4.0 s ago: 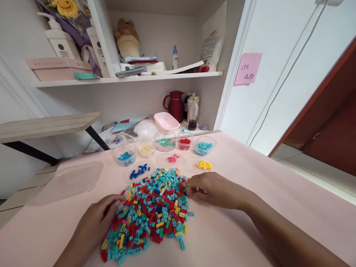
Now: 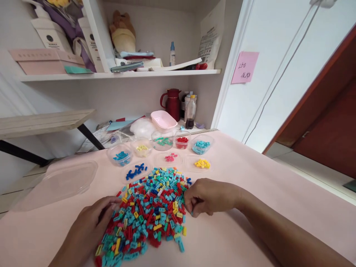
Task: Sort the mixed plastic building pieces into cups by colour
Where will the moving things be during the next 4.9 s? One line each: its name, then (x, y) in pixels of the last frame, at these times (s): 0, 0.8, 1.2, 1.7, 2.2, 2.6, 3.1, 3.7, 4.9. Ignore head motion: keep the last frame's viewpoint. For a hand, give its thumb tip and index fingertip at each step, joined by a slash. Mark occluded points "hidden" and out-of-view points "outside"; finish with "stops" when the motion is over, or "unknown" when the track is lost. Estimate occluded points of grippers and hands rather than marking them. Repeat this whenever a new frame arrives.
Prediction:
dark blue brick: (188, 180) (188, 180) (188, 180) (188, 180) (188, 180) (188, 183) (189, 183) (157, 166) hidden
left hand: (117, 205)/(121, 204) (116, 205)/(121, 204) (116, 205)/(121, 204) (116, 206)/(121, 205) (116, 206)/(122, 205) (115, 206)/(122, 205) (113, 207)/(121, 206) (107, 209)/(117, 211) (114, 203)/(120, 204)
right hand: (200, 217)/(194, 217) (226, 135)/(221, 134) (187, 179)/(183, 183) (197, 177)/(190, 179) (197, 184)/(188, 183) (196, 187)/(190, 185) (192, 186)/(190, 183) (161, 168)/(160, 169) (201, 190)/(199, 188)

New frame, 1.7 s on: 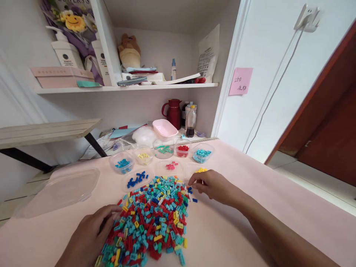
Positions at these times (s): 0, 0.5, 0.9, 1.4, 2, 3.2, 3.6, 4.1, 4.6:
dark blue brick: (190, 188) (190, 188) (189, 192) (190, 192) (159, 173) hidden hidden hidden hidden
left hand: (119, 213)/(123, 213) (119, 214)/(124, 213) (118, 214)/(124, 212) (116, 214)/(123, 214) (109, 216)/(119, 219) (117, 211)/(122, 212) (119, 210)/(122, 212) (111, 212)/(120, 213) (106, 215)/(118, 216)
right hand: (198, 186)/(191, 188) (199, 193)/(190, 192) (197, 196)/(191, 193) (194, 194)/(192, 192) (163, 176)/(162, 176) (202, 199)/(200, 197) (200, 206)/(197, 200) (191, 198)/(190, 198) (138, 175)/(139, 176)

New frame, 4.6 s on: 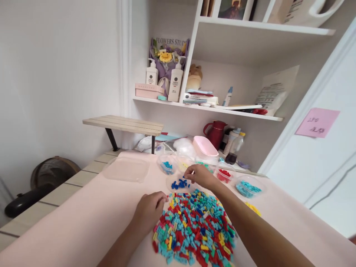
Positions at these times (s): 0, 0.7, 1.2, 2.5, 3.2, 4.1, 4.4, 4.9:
left hand: (163, 199)/(169, 205) (167, 197)/(169, 202) (168, 199)/(167, 201) (171, 200)/(171, 203) (171, 199)/(171, 203) (166, 197)/(169, 202) stops
right hand: (186, 178)/(186, 180) (241, 198)/(235, 203) (247, 225)/(240, 220) (246, 226)/(240, 223) (244, 222)/(238, 219) (200, 194)/(196, 195) (211, 210)/(201, 207) (205, 212)/(198, 210)

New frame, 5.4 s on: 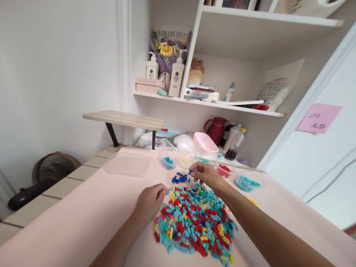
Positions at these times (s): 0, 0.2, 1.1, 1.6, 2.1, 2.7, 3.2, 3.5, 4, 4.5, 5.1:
light blue brick: hidden hidden hidden hidden hidden hidden hidden (227, 204) (246, 191) hidden hidden
right hand: (192, 175)/(190, 172) (190, 169)/(189, 166) (242, 190)/(235, 194) (238, 200)/(237, 207) (243, 204)/(230, 202) (244, 208)/(232, 204) (242, 210)/(230, 204) (239, 210)/(227, 205) (252, 192)/(246, 188) (299, 181)/(288, 176) (248, 221)/(240, 219)

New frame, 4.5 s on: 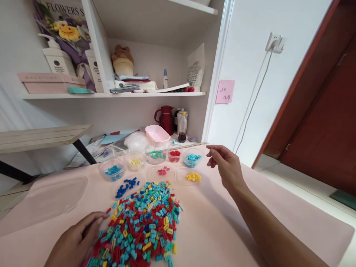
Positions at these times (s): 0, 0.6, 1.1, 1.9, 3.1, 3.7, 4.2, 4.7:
green brick: hidden hidden (175, 208) (170, 175) (163, 165) (163, 161) (164, 162) hidden
right hand: (211, 151)/(206, 149) (185, 205)/(179, 207) (182, 211)/(177, 210) (172, 172)/(171, 173) (166, 162)/(166, 163) (165, 161)/(165, 162) (165, 161)/(167, 162) (162, 145)/(158, 143)

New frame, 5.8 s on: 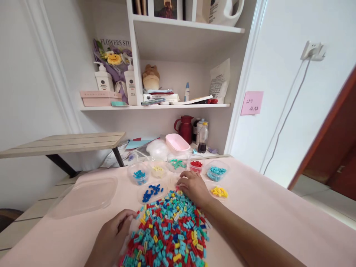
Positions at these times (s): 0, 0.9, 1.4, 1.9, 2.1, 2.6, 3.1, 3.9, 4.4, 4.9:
right hand: (181, 186)/(178, 185) (188, 191)/(180, 193) (180, 191)/(176, 191) (187, 181)/(182, 176) (187, 181)/(182, 179) (187, 184)/(179, 183) (190, 188)/(181, 182) (186, 176)/(182, 166) (176, 188)/(173, 176) (178, 193)/(172, 182)

